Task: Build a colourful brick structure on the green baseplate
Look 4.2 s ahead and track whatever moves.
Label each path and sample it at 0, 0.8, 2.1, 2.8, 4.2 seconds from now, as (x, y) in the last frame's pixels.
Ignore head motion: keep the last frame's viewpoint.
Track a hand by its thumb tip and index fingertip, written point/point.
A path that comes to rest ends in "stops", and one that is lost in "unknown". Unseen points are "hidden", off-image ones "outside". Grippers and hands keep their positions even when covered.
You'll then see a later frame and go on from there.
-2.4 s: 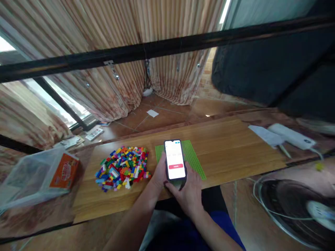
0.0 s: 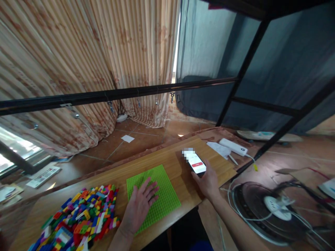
black smartphone: (195, 162) (199, 155) stops
left hand: (136, 184)/(151, 178) (137, 182)/(151, 179) (160, 206)/(159, 199) (129, 240)/(133, 227) (116, 226)/(115, 212)
right hand: (194, 171)/(203, 160) (199, 163)/(206, 153) (212, 159)/(214, 154) (157, 201)/(158, 186) (119, 212)/(119, 211)

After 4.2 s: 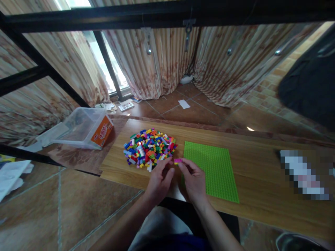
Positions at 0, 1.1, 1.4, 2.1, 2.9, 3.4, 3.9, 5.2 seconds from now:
magenta brick: (178, 160) (185, 166) (186, 166) (177, 163) hidden hidden hidden hidden
small yellow brick: (177, 163) (184, 171) (185, 170) (173, 164) hidden hidden hidden hidden
left hand: (173, 169)/(173, 159) (186, 169)/(187, 175) (187, 167)/(187, 173) (177, 165)/(176, 171) (166, 156)/(167, 151) (166, 147)/(165, 143) (168, 151)/(171, 157) (165, 146)/(169, 155)
right hand: (180, 163)/(178, 160) (187, 165)/(184, 168) (188, 164)/(185, 166) (179, 163)/(176, 162) (173, 148)/(174, 137) (171, 158)/(170, 140) (173, 154)/(168, 155) (178, 147)/(169, 152)

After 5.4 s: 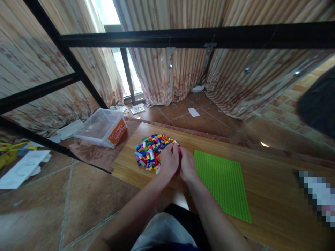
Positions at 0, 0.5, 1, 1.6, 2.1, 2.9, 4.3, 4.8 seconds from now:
lime green brick: hidden hidden hidden hidden hidden (176, 167) (170, 165) (163, 167)
left hand: (176, 145)/(178, 154) (172, 142)/(169, 147) (150, 147)/(153, 149) (154, 161)/(156, 159) (155, 162)/(156, 160) (179, 172)/(175, 163) (171, 165)/(170, 160) (166, 167)/(164, 163)
right hand: (182, 148)/(174, 151) (174, 146)/(169, 148) (180, 154)/(175, 149) (164, 162)/(162, 160) (163, 164)/(161, 160) (179, 167)/(172, 159) (180, 156)/(178, 151) (168, 155)/(161, 151)

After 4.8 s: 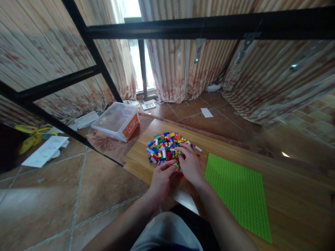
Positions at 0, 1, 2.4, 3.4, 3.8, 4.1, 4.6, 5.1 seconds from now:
grey brick: hidden hidden (154, 162) (178, 181) (170, 179) (166, 170) (142, 156) (145, 155)
small red brick: hidden hidden hidden (181, 175) (176, 173) (176, 160) hidden hidden
lime green brick: (176, 166) (183, 164) hidden hidden hidden hidden hidden hidden
left hand: (179, 167)/(177, 162) (184, 167)/(186, 161) (155, 166)/(155, 158) (183, 187)/(183, 176) (175, 185)/(175, 174) (168, 174)/(169, 166) (144, 159)/(145, 151) (147, 158)/(150, 149)
right hand: (181, 154)/(173, 149) (185, 166)/(183, 164) (188, 172)/(186, 170) (179, 178)/(179, 173) (177, 173)/(176, 168) (177, 161)/(174, 157) (157, 154)/(152, 150) (156, 152)/(153, 152)

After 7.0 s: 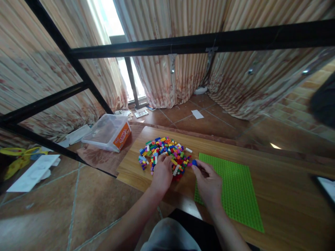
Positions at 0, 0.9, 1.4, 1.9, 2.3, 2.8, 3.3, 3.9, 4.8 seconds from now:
grey brick: hidden (212, 173) (218, 176) (219, 183) (218, 183) (217, 182) (216, 174) (217, 172) (215, 171)
small blue brick: (194, 163) (243, 178) (244, 180) (244, 180) (244, 179) (245, 179) (245, 179) (245, 180) hidden
left hand: (170, 161)/(174, 158) (210, 174)/(220, 167) (214, 175)/(225, 168) (217, 188)/(227, 179) (214, 184)/(226, 182) (213, 183)/(220, 180) (214, 176)/(216, 175) (215, 173)/(217, 173) (213, 173)/(216, 165)
right hand: (195, 166)/(194, 161) (242, 182)/(240, 176) (244, 183)/(241, 177) (245, 183)/(242, 177) (245, 183)/(242, 177) (245, 183)/(242, 177) (245, 183)/(242, 178) (245, 183)/(242, 178) (226, 176)/(224, 168)

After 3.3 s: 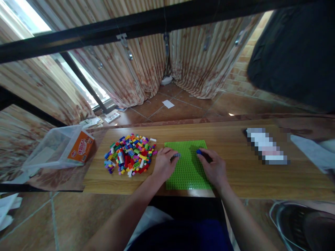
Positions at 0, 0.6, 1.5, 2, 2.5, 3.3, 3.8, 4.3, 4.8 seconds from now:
small blue brick: (199, 151) (199, 152) hidden hidden hidden hidden (197, 153) (183, 158) (179, 157)
left hand: (177, 157)/(179, 156) (178, 154)/(181, 153) (177, 155)/(178, 147) (172, 159)/(173, 145) (173, 159)/(175, 147) (174, 160)/(180, 154) (175, 173)/(174, 159) (179, 177)/(179, 164) (179, 178)/(179, 163)
right hand: (199, 154)/(198, 151) (199, 154)/(198, 151) (185, 154)/(184, 148) (181, 154)/(180, 152) (181, 154)/(180, 153) (181, 153)/(179, 153) (195, 155)/(198, 148) (184, 160)/(185, 159) (178, 160)/(181, 158)

